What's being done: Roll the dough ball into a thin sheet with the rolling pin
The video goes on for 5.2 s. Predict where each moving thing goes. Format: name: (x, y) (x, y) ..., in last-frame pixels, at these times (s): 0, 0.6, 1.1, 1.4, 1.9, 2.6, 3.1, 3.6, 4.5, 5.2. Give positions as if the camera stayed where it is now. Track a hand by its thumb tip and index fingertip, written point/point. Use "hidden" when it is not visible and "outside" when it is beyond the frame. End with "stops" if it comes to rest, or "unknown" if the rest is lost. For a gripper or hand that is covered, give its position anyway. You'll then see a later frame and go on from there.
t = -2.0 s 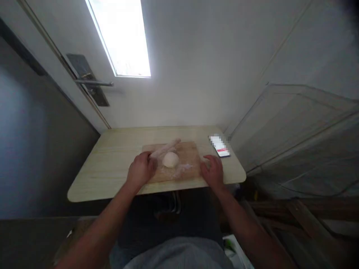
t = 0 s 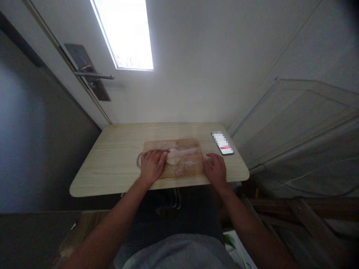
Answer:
wooden rolling pin: (174, 153) (173, 150) (173, 156) (173, 149) (172, 151) (172, 152) (173, 152) (173, 149) (170, 147) (169, 148)
left hand: (166, 154)/(169, 152) (166, 146)/(165, 142) (167, 156)/(165, 146) (166, 146)/(166, 141) (168, 149)/(166, 142) (169, 151)/(167, 144) (169, 155)/(168, 149) (171, 148)/(171, 143) (169, 144)/(166, 139) (171, 147)/(169, 142)
right hand: (205, 160)/(206, 156) (205, 160)/(206, 156) (207, 159)/(206, 155) (205, 159)/(205, 155) (183, 162)/(183, 162) (183, 155)/(189, 143) (186, 159)/(190, 145) (171, 171)/(176, 155) (170, 177)/(176, 158) (170, 178)/(175, 158)

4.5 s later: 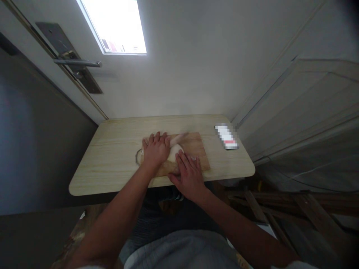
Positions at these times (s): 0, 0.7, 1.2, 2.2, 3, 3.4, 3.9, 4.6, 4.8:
left hand: (168, 140)/(165, 134) (171, 143)/(168, 137) (160, 158)/(155, 154) (156, 154)/(154, 149) (164, 158)/(162, 149) (156, 158)/(157, 154) (156, 152)/(154, 149) (158, 160)/(164, 145) (164, 155)/(164, 148)
right hand: (170, 175)/(176, 155) (170, 176)/(175, 155) (177, 157)/(177, 146) (171, 150)/(172, 152) (175, 160)/(174, 155) (177, 162)/(177, 157) (171, 166)/(173, 154) (171, 171)/(175, 157) (172, 171)/(174, 157)

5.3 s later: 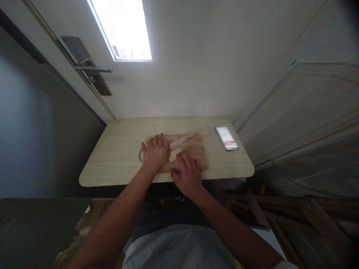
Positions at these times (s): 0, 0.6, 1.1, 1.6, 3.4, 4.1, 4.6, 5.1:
wooden rolling pin: (173, 145) (175, 143) (173, 141) (172, 145) hidden (165, 142) (168, 142) (170, 144)
left hand: (167, 143)/(163, 134) (169, 139)/(167, 134) (166, 134)/(163, 129) (169, 145)/(167, 138) unknown
right hand: (174, 171)/(176, 156) (174, 171)/(177, 156) (174, 172)/(176, 155) (175, 175)/(177, 158) (171, 152)/(173, 149) (168, 150)/(169, 150) (178, 151)/(183, 149) (177, 157)/(181, 153)

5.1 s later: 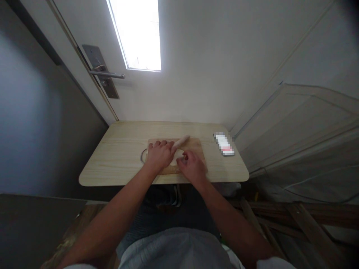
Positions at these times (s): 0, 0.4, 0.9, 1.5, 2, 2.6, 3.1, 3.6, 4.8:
wooden rolling pin: (172, 147) (174, 147) (171, 146) (175, 147) (170, 146) (174, 150) (178, 154) (177, 153) (174, 150)
left hand: (176, 150)/(173, 145) (173, 147)/(172, 146) (172, 148)/(169, 148) (176, 147)/(175, 146) (169, 142)/(167, 134) (176, 154)/(176, 145) (178, 161)/(180, 152) (176, 148)/(171, 142) (172, 148)/(169, 141)
right hand: (178, 159)/(182, 156) (180, 163)/(180, 154) (178, 163)/(179, 157) (177, 164)/(179, 158) (179, 164)/(179, 158) (180, 164)/(179, 158) (185, 166)/(187, 163) (195, 164)/(195, 163) (200, 163)/(200, 163)

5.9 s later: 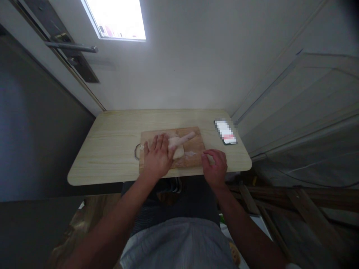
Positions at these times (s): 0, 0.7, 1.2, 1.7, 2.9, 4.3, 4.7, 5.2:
wooden rolling pin: (171, 144) (170, 142) (169, 141) (175, 153) (164, 138) (150, 135) (161, 137) (163, 139)
left hand: (174, 149)/(169, 136) (171, 145)/(166, 134) (170, 143)/(166, 134) (187, 169)/(176, 149) (164, 136)/(160, 126) (149, 144)/(148, 140) (158, 147)/(158, 143) (163, 142)/(162, 139)
right hand: (204, 155)/(204, 154) (208, 155)/(208, 154) (210, 156)/(211, 155) (210, 156)/(211, 154) (206, 154)/(207, 152) (176, 147)/(176, 141) (178, 145)/(174, 141) (183, 139)/(180, 134)

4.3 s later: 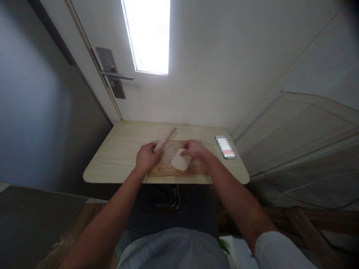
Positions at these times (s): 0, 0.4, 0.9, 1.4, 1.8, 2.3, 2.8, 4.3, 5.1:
wooden rolling pin: (161, 143) (170, 146) (172, 147) (173, 148) (174, 147) (174, 148) (174, 149) (173, 147) (178, 149)
left hand: (159, 151)/(158, 147) (167, 154)/(166, 151) (172, 150)/(171, 148) (177, 146)/(172, 145) (178, 148)/(175, 142) (179, 148)/(178, 141) (179, 145)/(177, 145) (176, 140)/(172, 136) (184, 148)/(181, 140)
right hand: (181, 156)/(182, 151) (183, 154)/(180, 151) (189, 149)/(186, 145) (202, 153)/(198, 152) (197, 154)/(194, 153) (194, 154)/(192, 152) (196, 154)/(194, 153) (188, 156)/(189, 154) (188, 156)/(188, 154)

